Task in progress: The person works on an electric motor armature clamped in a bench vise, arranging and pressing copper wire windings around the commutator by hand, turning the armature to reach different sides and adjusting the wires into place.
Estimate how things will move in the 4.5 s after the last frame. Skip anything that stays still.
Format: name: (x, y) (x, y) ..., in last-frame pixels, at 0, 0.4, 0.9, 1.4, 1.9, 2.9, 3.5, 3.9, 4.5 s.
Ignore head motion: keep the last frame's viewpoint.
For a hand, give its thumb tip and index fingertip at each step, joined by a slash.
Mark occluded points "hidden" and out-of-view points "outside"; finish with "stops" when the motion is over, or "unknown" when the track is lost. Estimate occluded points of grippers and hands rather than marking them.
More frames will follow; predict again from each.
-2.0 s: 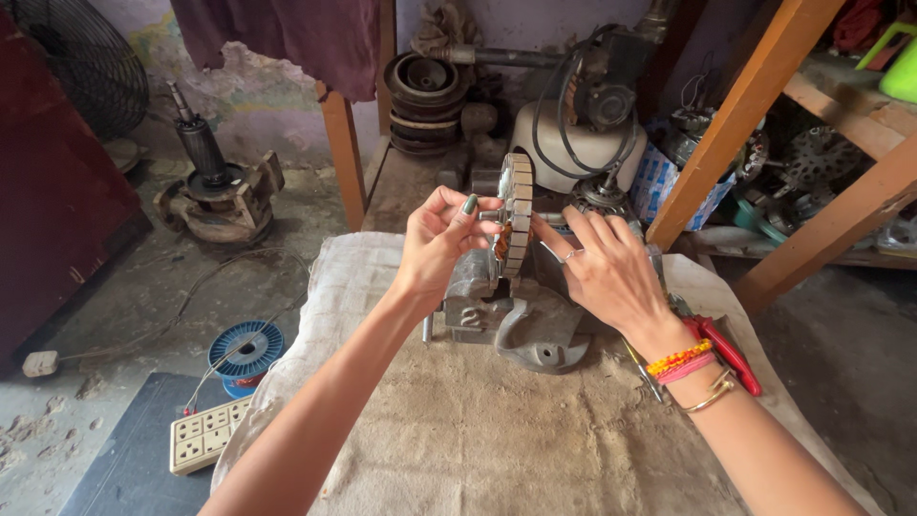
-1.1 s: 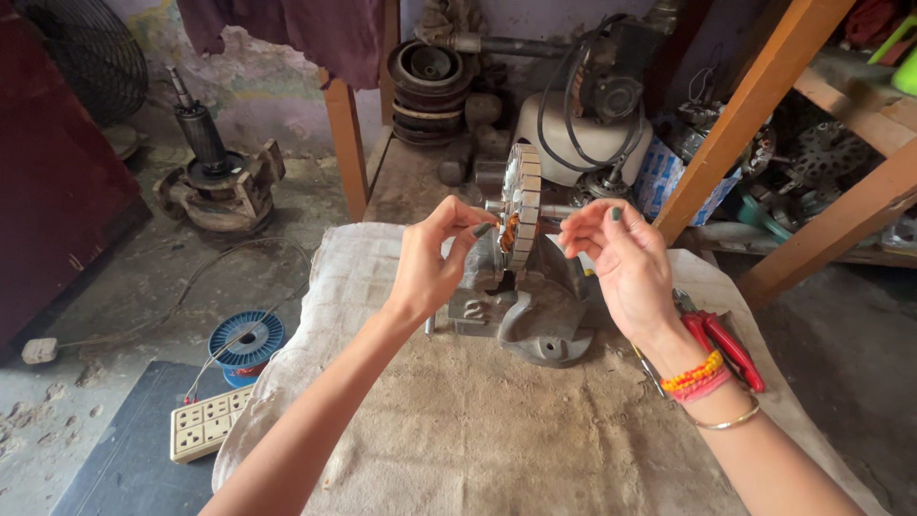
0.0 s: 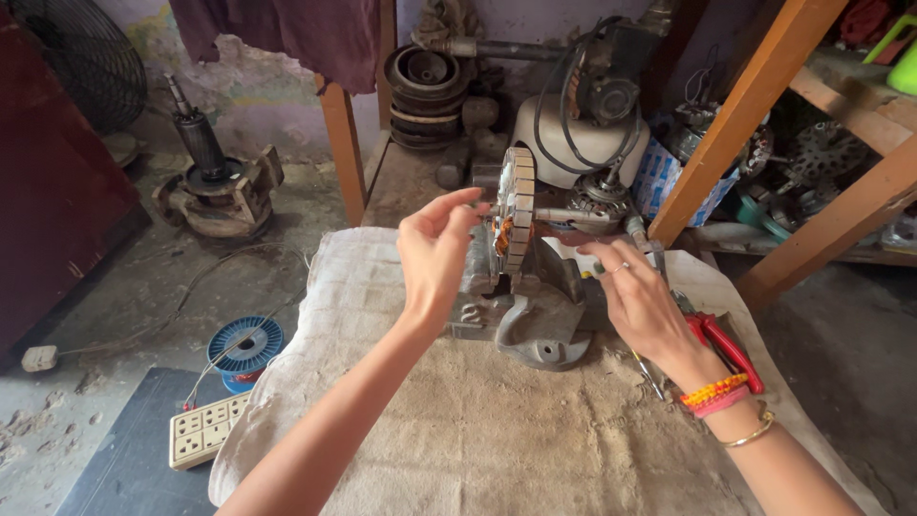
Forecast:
thin copper wire: (500, 221) (509, 215) (515, 206) (516, 209) (526, 210) (562, 177) (517, 196) (501, 209) (492, 212)
left hand: (465, 211)/(476, 192) (501, 226)/(502, 197) (512, 222)/(512, 207) (507, 218)/(509, 205) (488, 223)/(494, 195) (553, 175)/(564, 171) (493, 194)/(503, 178) (482, 207)/(492, 198) (467, 214)/(475, 199)
right hand: (608, 270)/(591, 250) (622, 282)/(606, 271) (604, 318)/(592, 311) (572, 250)/(571, 217) (553, 216)/(545, 212) (555, 236)/(541, 202) (571, 248)/(542, 203) (573, 240)/(542, 202) (578, 223)/(556, 205)

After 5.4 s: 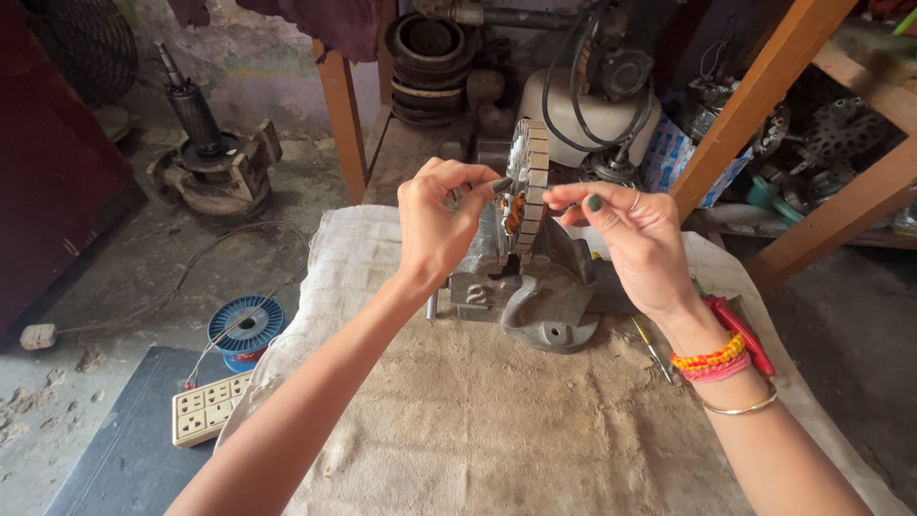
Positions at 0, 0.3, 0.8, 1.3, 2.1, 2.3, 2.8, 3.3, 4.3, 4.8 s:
thin copper wire: (524, 188) (533, 200) (530, 188) (530, 192) (533, 189) (532, 191) (539, 187) (541, 207) (559, 208) (553, 223)
left hand: (490, 186)/(492, 174) (488, 202)/(495, 188) (495, 190)/(497, 179) (491, 194)/(495, 182) (491, 196)/(494, 183) (490, 196)/(495, 182) (494, 195)/(499, 180) (495, 208)/(500, 193) (505, 182)/(506, 179) (549, 237)/(508, 166)
right hand: (588, 203)/(561, 193) (613, 193)/(587, 195) (601, 187)/(572, 187) (605, 195)/(577, 199) (622, 176)/(591, 169) (610, 190)/(579, 188) (636, 172)/(606, 171) (630, 190)/(603, 191) (647, 206)/(627, 210) (612, 236)/(595, 236)

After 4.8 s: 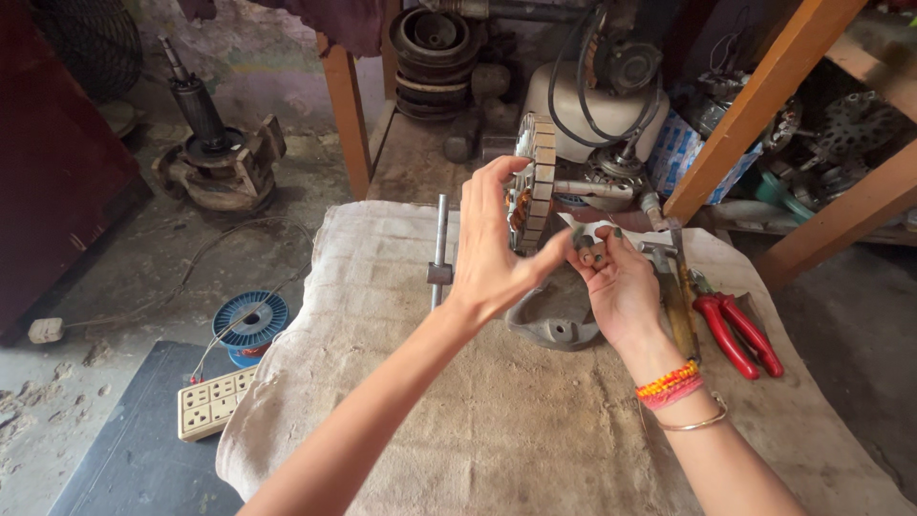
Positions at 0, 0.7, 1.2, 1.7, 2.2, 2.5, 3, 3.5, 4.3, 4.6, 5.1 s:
thin copper wire: (559, 218) (518, 203) (518, 203) (518, 203) (518, 203) (518, 203) (518, 203) (518, 203) (549, 194) (552, 188) (567, 161)
left hand: (555, 233)/(514, 161) (540, 225)/(516, 180) (539, 229)/(517, 179) (535, 230)/(512, 173) (532, 227)/(506, 176) (530, 228)/(508, 175) (532, 226)/(510, 176) (534, 236)/(504, 179) (525, 226)/(497, 157) (532, 209)/(512, 157) (557, 189)/(555, 142)
right hand: (617, 232)/(601, 232) (601, 279)/(609, 311) (568, 186)/(559, 184) (552, 186)/(552, 180) (551, 183)/(552, 176) (555, 181)/(549, 175) (552, 180)/(551, 174) (542, 247)/(541, 209) (566, 204)/(552, 193) (563, 189)/(555, 182) (580, 167)/(580, 159)

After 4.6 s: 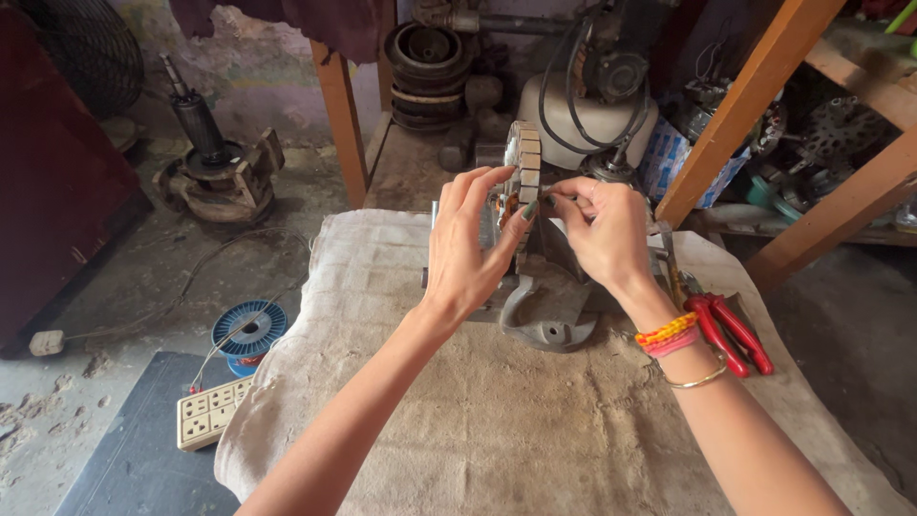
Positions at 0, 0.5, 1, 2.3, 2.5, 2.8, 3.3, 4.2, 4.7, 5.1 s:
thin copper wire: (545, 195) (557, 168) (567, 151) (511, 169) (512, 169) (509, 163) (505, 188) (509, 191) (546, 208) (546, 207)
left hand: (527, 215)/(505, 166) (550, 196)/(547, 151) (551, 152)/(552, 145) (500, 167)/(501, 160) (501, 167)/(502, 160) (497, 161)/(491, 160) (497, 171)/(497, 175) (491, 174)/(491, 172) (497, 202)/(497, 189) (497, 205)/(501, 191)
right hand: (557, 196)/(549, 189) (572, 174)/(572, 167) (574, 192)/(569, 165) (583, 221)/(552, 181) (587, 222)/(553, 182) (585, 221)/(552, 181) (573, 231)/(548, 188) (616, 163)/(583, 152) (642, 192)/(626, 200) (641, 187)/(630, 194)

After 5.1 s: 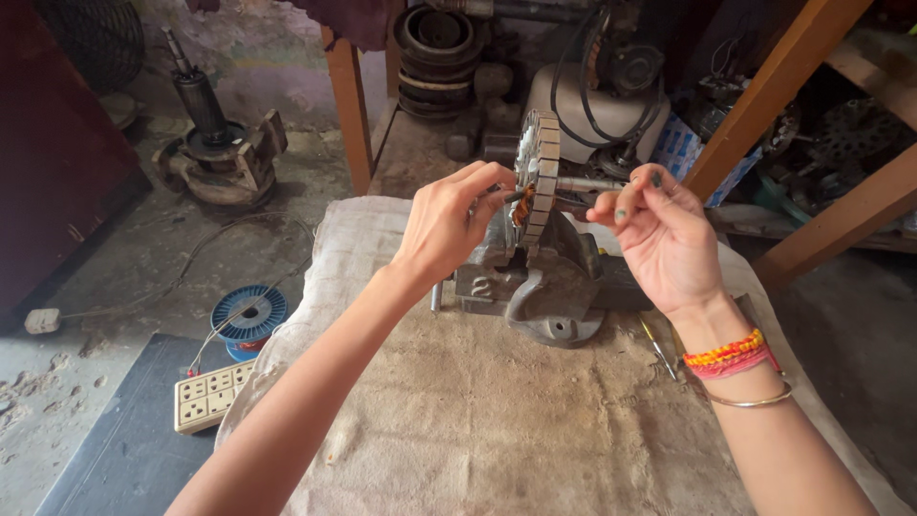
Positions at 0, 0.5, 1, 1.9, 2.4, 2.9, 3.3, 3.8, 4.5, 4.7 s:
thin copper wire: (556, 198) (565, 202) (577, 205) (624, 214) (586, 169) (582, 150) (537, 149) (519, 150) (510, 183) (502, 191)
left hand: (504, 195)/(508, 181) (503, 188)/(517, 148) (515, 161)/(511, 141) (560, 202)/(554, 206) (575, 164)/(583, 156) (565, 141)/(576, 127) (515, 139)/(521, 128) (505, 137)/(512, 129) (484, 168)/(486, 173) (472, 186)/(476, 190)
right hand: (650, 182)/(639, 189) (636, 181)/(619, 191) (627, 202)/(607, 211) (706, 203)/(695, 198) (567, 240)/(565, 186) (569, 232)/(553, 176) (576, 233)/(555, 172) (578, 231)/(558, 173) (576, 239)/(558, 179) (576, 240)/(581, 171)

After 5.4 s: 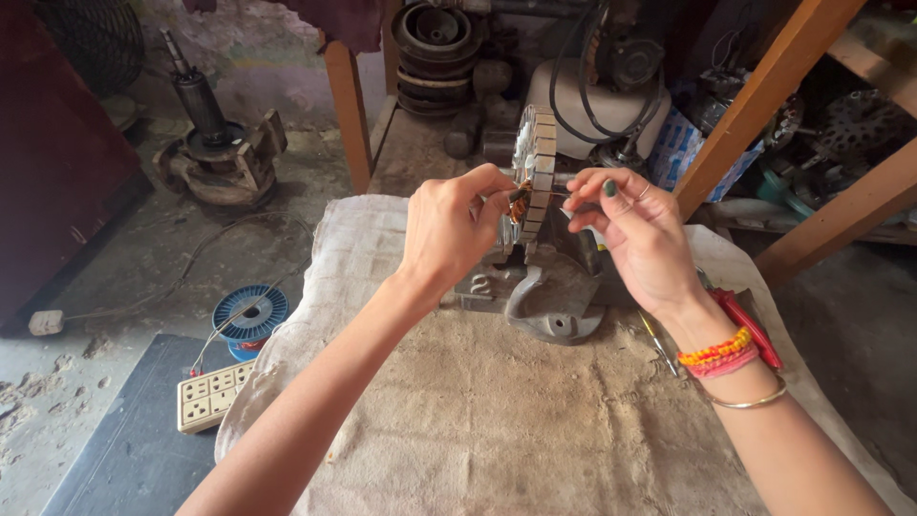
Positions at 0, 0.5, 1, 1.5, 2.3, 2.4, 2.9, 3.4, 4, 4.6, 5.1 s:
thin copper wire: (542, 193) (558, 193) (583, 204) (637, 171) (589, 148) (582, 150) (542, 157) (510, 170) (503, 185) (508, 192) (528, 187)
left hand: (505, 194)/(509, 186) (502, 196)/(517, 158) (493, 223)/(507, 163) (579, 179)/(588, 181) (577, 141)/(591, 125) (564, 138)/(577, 123) (515, 152)/(526, 139) (482, 168)/(491, 157) (473, 185)/(477, 176) (478, 196)/(487, 192) (491, 200)/(506, 187)
right hand: (602, 193)/(585, 199) (625, 172)/(617, 174) (649, 195)/(636, 203) (702, 154)/(686, 161) (569, 229)/(559, 175) (570, 231)/(559, 175) (575, 231)/(562, 169) (576, 230)/(560, 173) (595, 199)/(570, 185) (617, 190)/(601, 173) (642, 170)/(646, 131)

